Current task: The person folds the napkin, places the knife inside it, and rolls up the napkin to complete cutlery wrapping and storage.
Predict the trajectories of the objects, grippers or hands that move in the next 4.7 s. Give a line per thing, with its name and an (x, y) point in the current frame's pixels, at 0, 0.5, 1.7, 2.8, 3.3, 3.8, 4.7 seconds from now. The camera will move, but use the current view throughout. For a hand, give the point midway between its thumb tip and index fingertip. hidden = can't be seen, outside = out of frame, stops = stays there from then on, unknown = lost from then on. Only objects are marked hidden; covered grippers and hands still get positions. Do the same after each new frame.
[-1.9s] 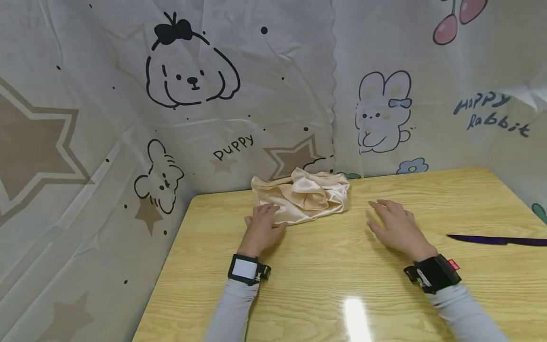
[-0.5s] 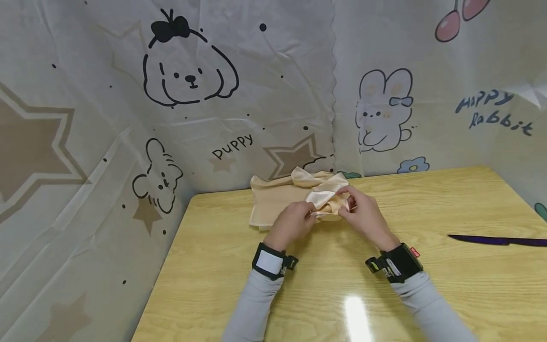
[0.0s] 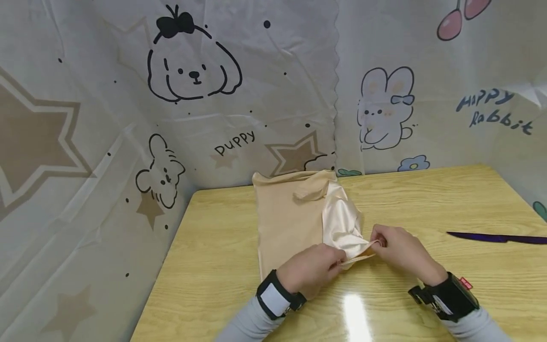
peach satin napkin: (308, 220) (316, 239) (323, 255) (330, 263) (338, 262) stops
left hand: (335, 263) (307, 233) unknown
right hand: (364, 242) (352, 238) (383, 234) (368, 274) (427, 285) unknown

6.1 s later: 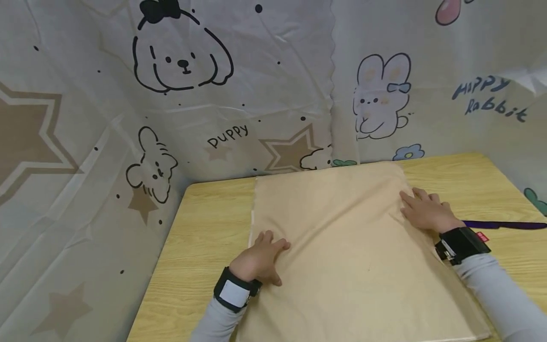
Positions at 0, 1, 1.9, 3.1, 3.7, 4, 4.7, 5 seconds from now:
peach satin napkin: (346, 249) (345, 251) (343, 252) (344, 251) (345, 250) (354, 244) (363, 232) (372, 223)
left hand: (280, 261) (279, 262) (268, 247) (241, 212) (239, 211) stops
right hand: (390, 199) (390, 233) (391, 248) outside (247, 308) (284, 255) (362, 183) (379, 171)

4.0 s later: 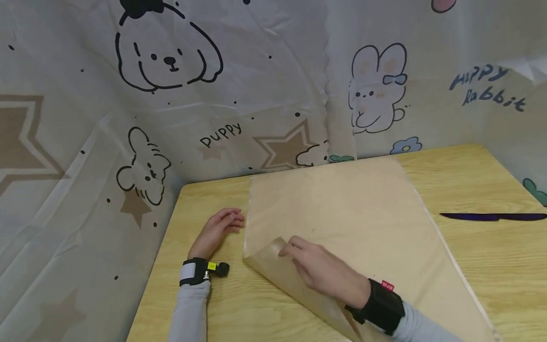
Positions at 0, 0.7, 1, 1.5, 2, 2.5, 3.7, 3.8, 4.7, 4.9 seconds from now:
peach satin napkin: (352, 242) (361, 229) (370, 220) (377, 213) (377, 213) (375, 213) (374, 211) (373, 211) (341, 224) (337, 226)
left hand: (233, 211) (232, 211) (232, 211) (232, 211) (232, 211) (238, 213) (263, 181) (261, 183) (222, 249) (219, 255)
right hand: (281, 256) (360, 179) (377, 166) (386, 163) (386, 166) (402, 203) (466, 280) (467, 280) (460, 244) (453, 242)

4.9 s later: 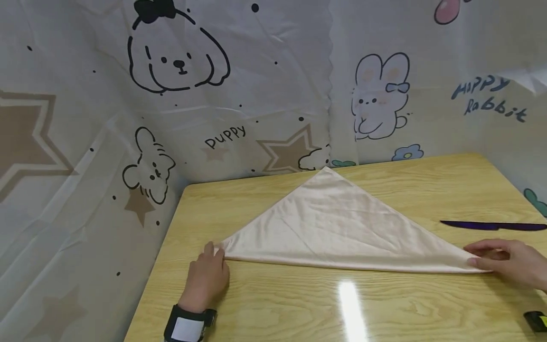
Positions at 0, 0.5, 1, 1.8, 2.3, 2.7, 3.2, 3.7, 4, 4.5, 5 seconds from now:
purple table knife: (496, 225) (496, 225) (496, 225) (495, 225) (488, 227) (463, 220) (381, 241) (328, 262) stops
left hand: (220, 255) (214, 263) (207, 262) (196, 255) (197, 256) (198, 256) (199, 257) (199, 257) (200, 257) (192, 259) (192, 262)
right hand: (453, 249) (452, 250) (457, 249) (498, 222) (490, 226) (469, 223) (387, 238) (333, 258) (329, 260) (400, 251) (460, 254)

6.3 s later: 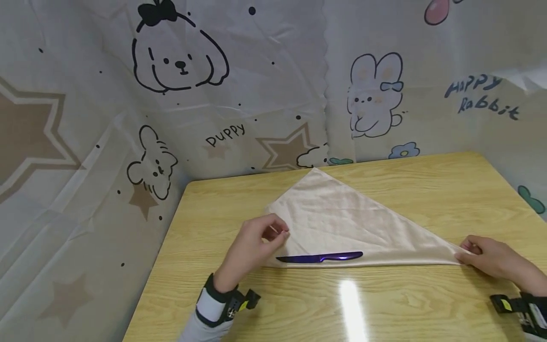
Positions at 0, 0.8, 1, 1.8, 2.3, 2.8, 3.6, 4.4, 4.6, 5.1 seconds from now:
peach satin napkin: (335, 224) (339, 224) (339, 224) (338, 225) (332, 226) (316, 225) (317, 223) (317, 222) (316, 222) (317, 215)
left hand: (288, 232) (352, 253) (355, 257) (254, 206) (242, 206) (243, 206) (244, 206) (291, 264) (291, 261) (292, 244)
right hand: (444, 248) (444, 249) (445, 250) (445, 245) (407, 219) (322, 215) (269, 256) (333, 259) (333, 255) (330, 241)

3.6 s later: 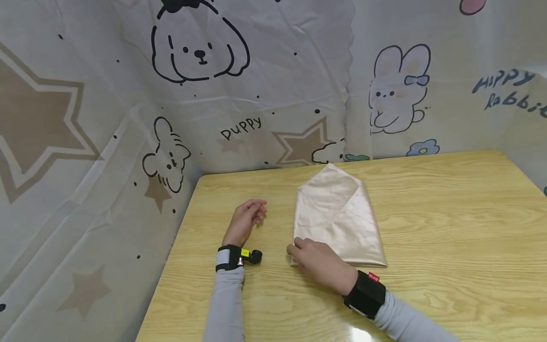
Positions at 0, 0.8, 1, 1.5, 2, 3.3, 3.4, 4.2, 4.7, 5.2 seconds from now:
peach satin napkin: (336, 220) (336, 219) (335, 219) (335, 212) (337, 211) (338, 208) stops
left hand: (258, 201) (309, 261) (309, 258) (310, 241) (312, 234) (313, 236) (313, 234) stops
right hand: (286, 253) (353, 257) (352, 253) (349, 239) (348, 239) (353, 234) stops

